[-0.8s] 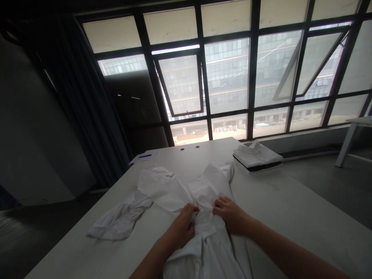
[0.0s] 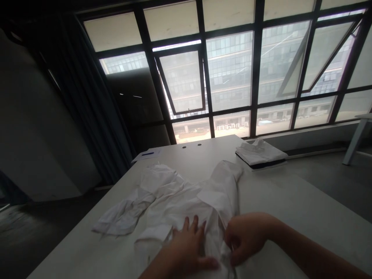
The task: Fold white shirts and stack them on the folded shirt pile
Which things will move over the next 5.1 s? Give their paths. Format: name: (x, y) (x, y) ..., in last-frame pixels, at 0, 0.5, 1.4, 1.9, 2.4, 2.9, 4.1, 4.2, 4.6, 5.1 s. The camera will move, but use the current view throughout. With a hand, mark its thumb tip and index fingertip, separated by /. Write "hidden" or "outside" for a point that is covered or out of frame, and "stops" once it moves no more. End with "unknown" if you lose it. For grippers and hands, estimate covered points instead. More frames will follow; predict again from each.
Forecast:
white shirt: (192, 215) (195, 210) (210, 212) (212, 214) (219, 217) (220, 217) (218, 217) (217, 217) (217, 217) (210, 212)
left hand: (208, 256)/(204, 221) (204, 261)/(208, 214) (196, 229)/(204, 222) (200, 221)/(201, 219) (194, 216)/(193, 213) (200, 221)/(203, 223) (208, 239)/(210, 217) (202, 240)/(206, 211) (194, 222)/(196, 219) (194, 218)/(191, 199)
right hand: (236, 257)/(236, 253) (223, 210)/(220, 201) (236, 220)/(238, 212) (239, 207)/(247, 205) (277, 174)/(292, 180) unknown

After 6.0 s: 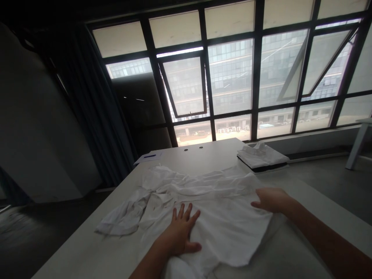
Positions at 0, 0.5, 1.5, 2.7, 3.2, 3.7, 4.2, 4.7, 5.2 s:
left hand: (197, 252)/(199, 211) outside/(201, 222) (191, 218)/(187, 200) (192, 214)/(185, 198) (187, 229)/(180, 209) (193, 215)/(190, 201) (188, 213)/(187, 200) (188, 213)/(187, 203) (200, 226)/(195, 204)
right hand: (253, 205)/(258, 202) (249, 210)/(254, 205) (257, 220)/(253, 210) (230, 196)/(231, 185) (233, 196)/(232, 184) (238, 200)/(236, 192) (195, 217)/(194, 201) (255, 194)/(252, 185) (207, 222)/(200, 206)

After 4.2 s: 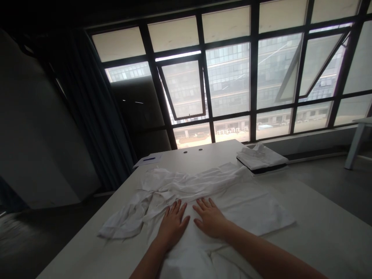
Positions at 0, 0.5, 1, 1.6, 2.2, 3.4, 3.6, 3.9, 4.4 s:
white shirt: (209, 211) (213, 214) (213, 214) (214, 215) (217, 222) (214, 229) (215, 235) (214, 235) (216, 231)
left hand: (188, 216)/(186, 203) (188, 217)/(187, 206) (200, 229)/(195, 207) (186, 220)/(183, 205) (179, 269)/(179, 242) (194, 203)/(192, 197) (198, 214)/(192, 201) (194, 204)/(185, 195) (200, 212)/(196, 200)
right hand: (195, 220)/(194, 204) (255, 195)/(252, 187) (207, 226)/(200, 209) (243, 201)/(244, 188) (273, 241)/(269, 224) (223, 199)/(222, 188) (226, 206)/(225, 194) (227, 205)/(226, 194) (231, 198)/(231, 188)

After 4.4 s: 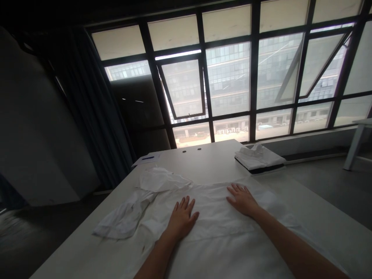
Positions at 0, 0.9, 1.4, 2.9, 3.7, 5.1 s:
white shirt: (212, 231) (210, 232) (212, 232) (213, 231) (210, 212) (205, 205)
right hand: (228, 198)/(228, 188) (224, 190)/(226, 181) (249, 188)/(247, 186) (260, 212)/(264, 216) (247, 202)/(241, 201) (251, 207)/(242, 203)

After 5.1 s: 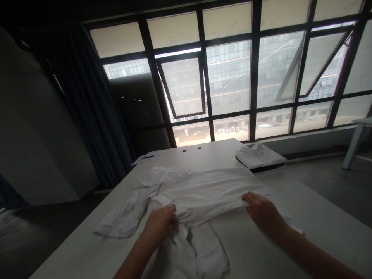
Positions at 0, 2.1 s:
left hand: (169, 223)/(174, 214) (179, 233)/(181, 224)
right hand: (253, 206)/(244, 202) (248, 215)/(242, 200)

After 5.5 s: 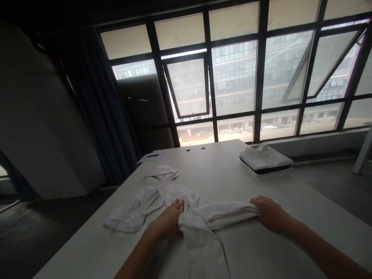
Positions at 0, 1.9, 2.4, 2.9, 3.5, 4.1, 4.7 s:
white shirt: (206, 217) (206, 227) (205, 204) (202, 204) (202, 203) (206, 203) (207, 204)
right hand: (260, 215)/(253, 211) (274, 209)/(272, 209) (271, 184)/(273, 183) (254, 209)/(251, 199) (254, 207)/(254, 203) stops

